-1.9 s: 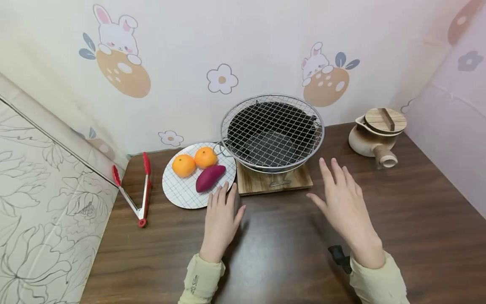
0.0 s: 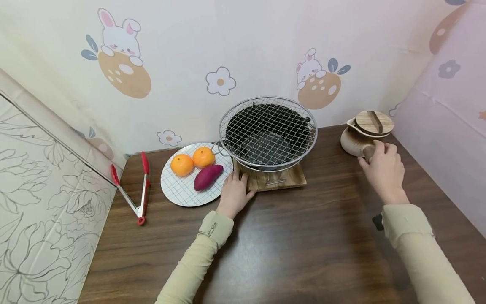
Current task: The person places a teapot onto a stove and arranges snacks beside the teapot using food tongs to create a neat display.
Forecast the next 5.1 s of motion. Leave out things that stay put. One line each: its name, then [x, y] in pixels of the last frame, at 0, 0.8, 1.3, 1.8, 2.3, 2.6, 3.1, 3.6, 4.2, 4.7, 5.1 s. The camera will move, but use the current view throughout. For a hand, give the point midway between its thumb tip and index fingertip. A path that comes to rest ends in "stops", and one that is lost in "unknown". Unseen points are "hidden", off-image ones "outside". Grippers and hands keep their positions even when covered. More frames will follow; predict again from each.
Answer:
ceramic teapot with wooden lid: [365, 136] [365, 135] [365, 135] [364, 135] [364, 135] [366, 135] [366, 120] [358, 104] [341, 85] [317, 82] [297, 89]
right hand: [379, 150] [385, 150] [376, 155] [386, 153] [387, 153] [390, 150] [395, 136] [393, 119] [380, 100] [355, 94] [335, 99]

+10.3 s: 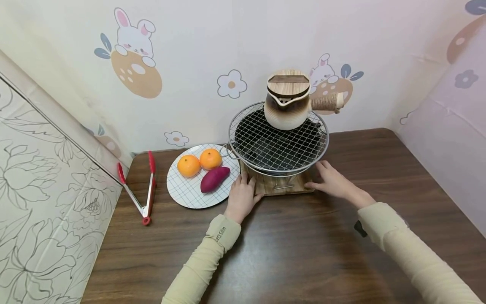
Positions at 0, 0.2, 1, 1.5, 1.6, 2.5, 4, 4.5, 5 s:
red-tipped metal tongs: [140, 194] [140, 194] [140, 194] [140, 194] [140, 194] [140, 194] [140, 186] stops
left hand: [266, 186] [266, 186] [265, 186] [240, 176] [231, 174] [161, 177] [145, 188] [143, 187] [143, 184]
right hand: [316, 170] [312, 175] [307, 180] stops

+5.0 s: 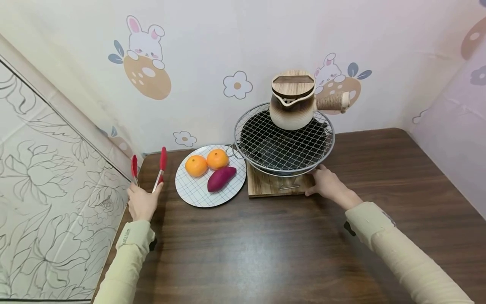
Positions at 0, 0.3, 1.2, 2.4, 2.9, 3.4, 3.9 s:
red-tipped metal tongs: [147, 182] [151, 181] [186, 187] [209, 194] stops
left hand: [152, 183] [154, 183] [186, 195] [206, 201] stops

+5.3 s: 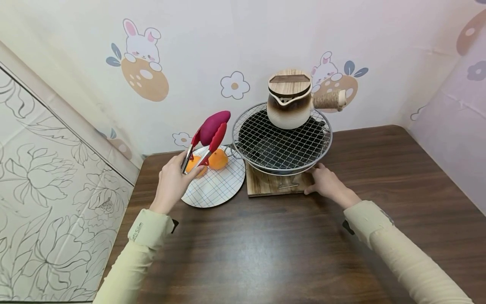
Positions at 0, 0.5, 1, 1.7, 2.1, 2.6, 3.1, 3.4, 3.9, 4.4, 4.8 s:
red-tipped metal tongs: [199, 153] [214, 141] [223, 136] [228, 136] [228, 136] [221, 132] [186, 136] [174, 154] [178, 172] [183, 182] [183, 184]
purple sweet potato: [214, 127] [231, 117] [242, 117] [247, 118] stops
left hand: [203, 159] [220, 147] [228, 142] [232, 146] [233, 145] [225, 140] [191, 148] [178, 162] [182, 184] [185, 191] [183, 190]

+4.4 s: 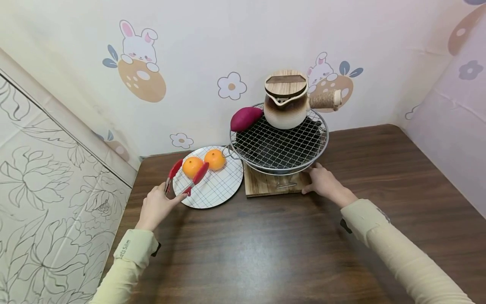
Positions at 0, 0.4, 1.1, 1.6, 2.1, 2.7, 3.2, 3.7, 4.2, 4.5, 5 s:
red-tipped metal tongs: [181, 183] [181, 185] [182, 184] [182, 185] [182, 185] [177, 176] [179, 167] [191, 161] [214, 158] [225, 155] [233, 154]
orange mandarin: [193, 168] [193, 168] [193, 168] [194, 168] [193, 168] [188, 154] [193, 141] [212, 135] [240, 131] [246, 132] [252, 132]
left hand: [183, 192] [181, 191] [182, 190] [181, 191] [181, 192] [178, 185] [180, 176] [191, 172] [213, 167] [222, 165] [231, 162]

